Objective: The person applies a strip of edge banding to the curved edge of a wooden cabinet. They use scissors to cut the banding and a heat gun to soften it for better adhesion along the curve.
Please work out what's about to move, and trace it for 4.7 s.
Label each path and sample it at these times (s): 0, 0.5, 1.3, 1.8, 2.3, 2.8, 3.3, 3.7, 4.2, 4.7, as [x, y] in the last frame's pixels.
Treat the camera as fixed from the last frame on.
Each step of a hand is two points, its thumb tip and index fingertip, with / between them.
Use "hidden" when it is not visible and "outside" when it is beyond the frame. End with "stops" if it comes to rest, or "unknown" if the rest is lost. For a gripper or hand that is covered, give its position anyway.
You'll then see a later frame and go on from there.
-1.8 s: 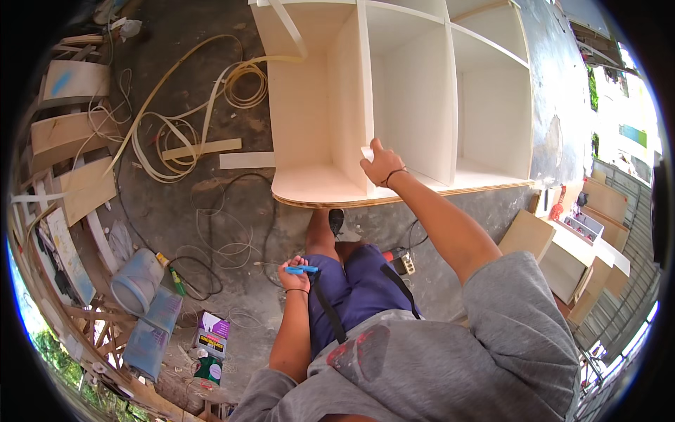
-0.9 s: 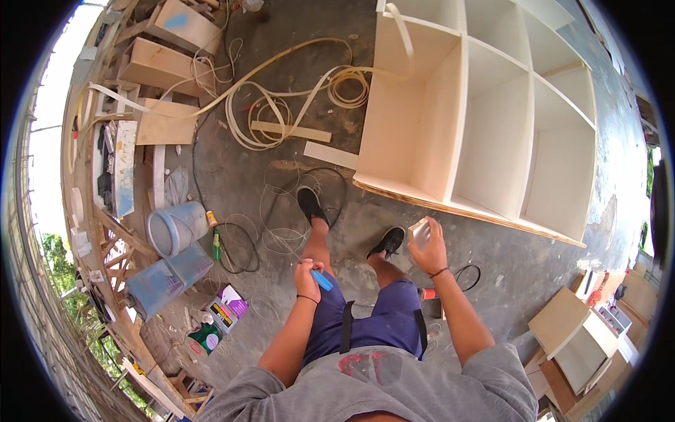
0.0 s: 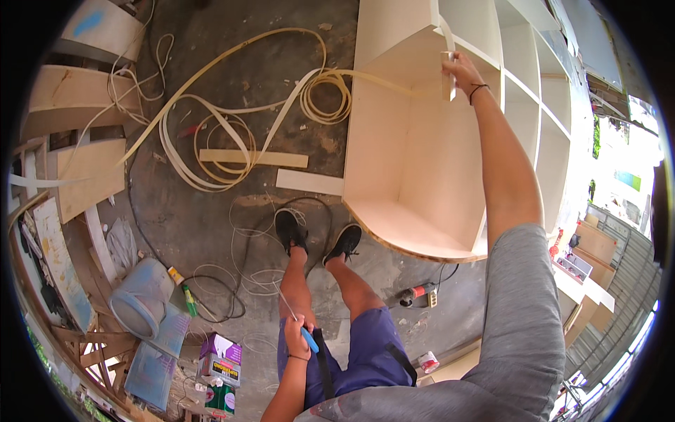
blue-handled scissors: [303, 332] [305, 327] [234, 268] [269, 216] [253, 232] [101, 293] [296, 303] [316, 298] [324, 302] [307, 325]
small white-faced wooden block: [446, 61] [496, 72] [275, 298] [291, 278] [337, 232] [334, 260] stops
long cream edge banding strip: [380, 80] [402, 74] [312, 234] [329, 208] [294, 198] [189, 213] [277, 225] [278, 213] [286, 255] [299, 274]
left hand: [298, 317]/[302, 318] [299, 314]/[300, 314] [231, 253]/[237, 250] [273, 202]/[276, 203] [261, 219]/[253, 218] [99, 287]/[83, 287] [298, 307]/[291, 305] [309, 307]/[310, 300] [296, 317]/[289, 312] [336, 320]/[338, 313]
right hand: [442, 64]/[444, 58] [475, 89]/[470, 62] [280, 316]/[280, 288] [297, 292]/[296, 268] [329, 237]/[341, 220] [324, 235]/[331, 223] [303, 317]/[293, 306] [309, 301]/[304, 295] [334, 291]/[322, 287] [302, 330]/[296, 329]

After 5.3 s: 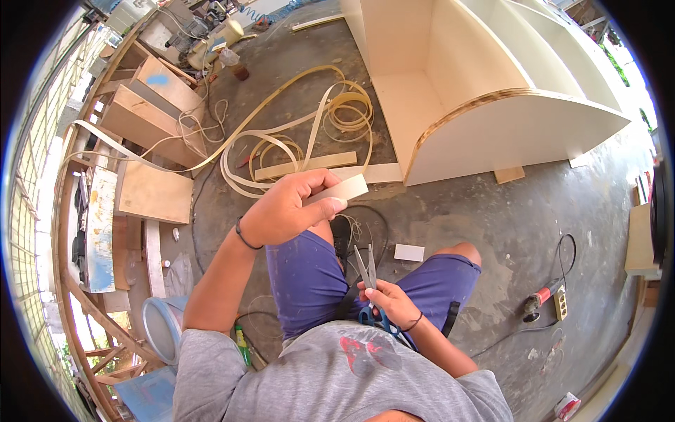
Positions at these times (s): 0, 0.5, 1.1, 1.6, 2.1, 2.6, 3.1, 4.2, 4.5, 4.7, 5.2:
blue-handled scissors: [371, 292] [395, 297] [409, 248] [399, 248] [397, 249] [396, 250] [399, 251] stops
long cream edge banding strip: [343, 190] [338, 171] [371, 195] [357, 184] stops
left hand: [340, 202]/[346, 192] [333, 183]/[337, 159] [374, 205]/[374, 186] [378, 222]/[379, 204] [376, 221]/[378, 203] [379, 223]/[382, 207] [379, 225]/[383, 208] [385, 226]/[387, 209] stops
right hand: [367, 289]/[358, 289] [390, 301]/[370, 295] [390, 267]/[397, 236] [382, 273]/[386, 243] [378, 266]/[387, 244] [376, 267]/[387, 247] [377, 268]/[391, 248] [381, 269]/[395, 250] [382, 270]/[391, 245] stops

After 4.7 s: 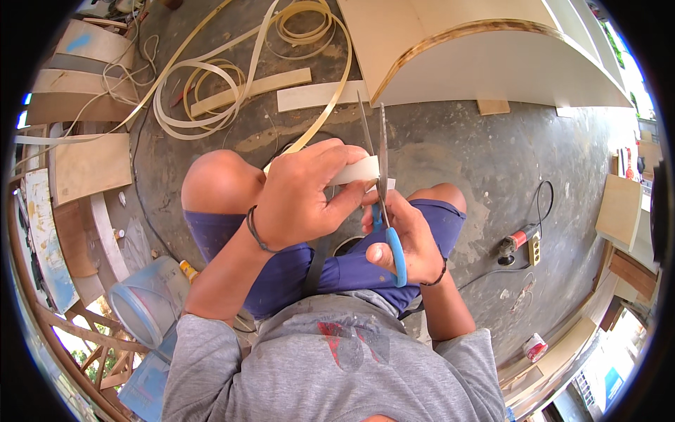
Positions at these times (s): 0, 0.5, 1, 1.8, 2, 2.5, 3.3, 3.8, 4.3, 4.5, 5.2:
blue-handled scissors: [385, 215] [385, 216] [383, 215] [384, 215] [385, 215] [386, 217] [387, 214] [388, 216] [389, 219] [390, 219] [405, 198]
long cream edge banding strip: [316, 126] [317, 126] [314, 126] [312, 124] [313, 123] [314, 123] [317, 123] [318, 122] [320, 122] [322, 121] [336, 103]
left hand: [361, 187]/[360, 161] [361, 188]/[362, 162] [350, 184]/[356, 161] [355, 186]/[359, 162] [357, 187]/[361, 163] [357, 188]/[364, 165] [357, 186]/[365, 161] [358, 188]/[364, 162] [357, 190]/[364, 164] [361, 195]/[371, 170] [367, 172]/[359, 147]
right hand: [363, 259]/[362, 202] [362, 261]/[365, 202] [360, 259]/[367, 205] [359, 257]/[367, 207] [360, 252]/[369, 209] [358, 251]/[371, 213] [359, 249]/[374, 213] [357, 247]/[375, 217] [359, 249]/[376, 221] [359, 250]/[375, 217] [374, 216]/[384, 182]

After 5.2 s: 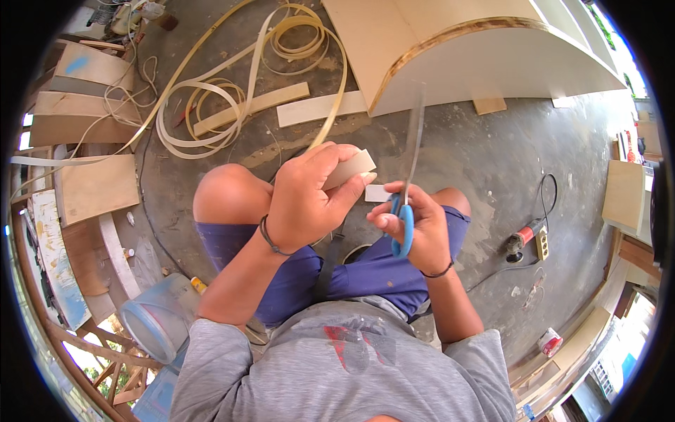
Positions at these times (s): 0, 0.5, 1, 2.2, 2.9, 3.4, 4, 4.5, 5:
blue-handled scissors: [405, 203] [388, 216] [393, 218] [393, 216] [395, 220] stops
long cream edge banding strip: [331, 116] [336, 115] [333, 126] [324, 133] stops
left hand: [365, 180]/[356, 157] [364, 177]/[355, 155] [368, 184]/[364, 160] [364, 188]/[367, 166] [363, 190]/[367, 169] [364, 194]/[368, 173] [364, 195]/[368, 173] [365, 199]/[372, 176] [373, 204]/[377, 179]
right hand: [375, 222]/[384, 188] [377, 259]/[372, 210] [371, 251]/[375, 211] [373, 255]/[378, 216] stops

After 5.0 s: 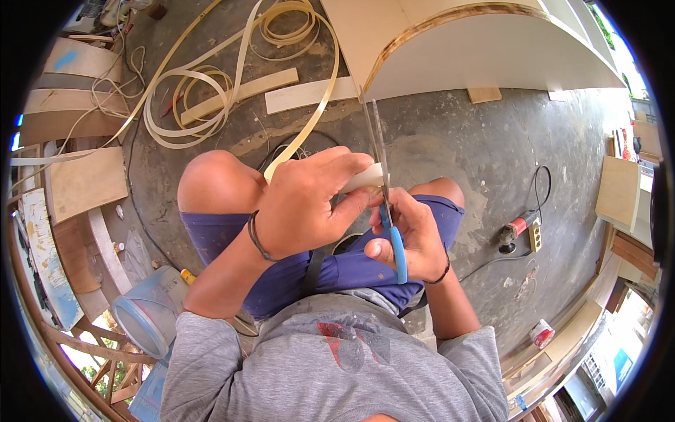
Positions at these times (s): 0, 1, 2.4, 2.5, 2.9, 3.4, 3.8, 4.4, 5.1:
blue-handled scissors: [388, 215] [390, 223] [401, 213] [407, 210] [404, 219] [399, 220] [400, 220] [399, 217] [489, 181]
long cream edge banding strip: [314, 119] [313, 124] [322, 117] [325, 116] [331, 119] [325, 117] [325, 116] [325, 116] [347, 125]
left hand: [362, 194]/[366, 167] [366, 205]/[372, 175] [383, 209]/[385, 181] [381, 206]/[384, 179] [378, 195]/[380, 172] [371, 199]/[377, 179] [373, 205]/[377, 181] [373, 203]/[378, 180] [353, 96]/[352, 76]
right hand: [361, 253]/[371, 208] [359, 254]/[374, 216] [369, 237]/[381, 201] [375, 232]/[386, 193] [381, 257]/[384, 210] [375, 259]/[382, 216] [371, 257]/[384, 222] [373, 258]/[382, 216] [472, 182]/[486, 181]

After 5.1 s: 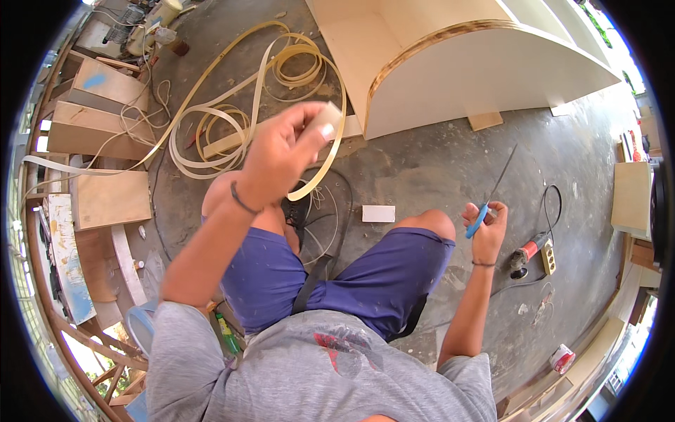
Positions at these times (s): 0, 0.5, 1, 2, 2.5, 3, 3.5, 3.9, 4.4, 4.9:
blue-handled scissors: [486, 205] [453, 254] [460, 228] [420, 206] stops
long cream edge banding strip: [330, 158] [314, 185] [364, 159] [349, 149] [312, 198] [366, 150] [373, 147] [376, 146] [381, 150] [382, 151]
left hand: [331, 133]/[333, 116] [339, 120]/[344, 122] [357, 144]/[355, 147] [347, 196]/[354, 195] [328, 222]/[331, 224] [373, 143]/[380, 152] [374, 142]/[380, 152] [377, 136]/[381, 143] [380, 135]/[386, 143] [381, 136]/[388, 144]
right hand: [467, 207]/[483, 204] [447, 262]/[455, 256] [456, 236]/[465, 241] [372, 169]/[379, 190] [387, 102]/[397, 124] [366, 133]/[373, 132] [382, 133]/[382, 124] [389, 124]/[386, 115] [388, 125]/[386, 115] [383, 123]/[386, 115]

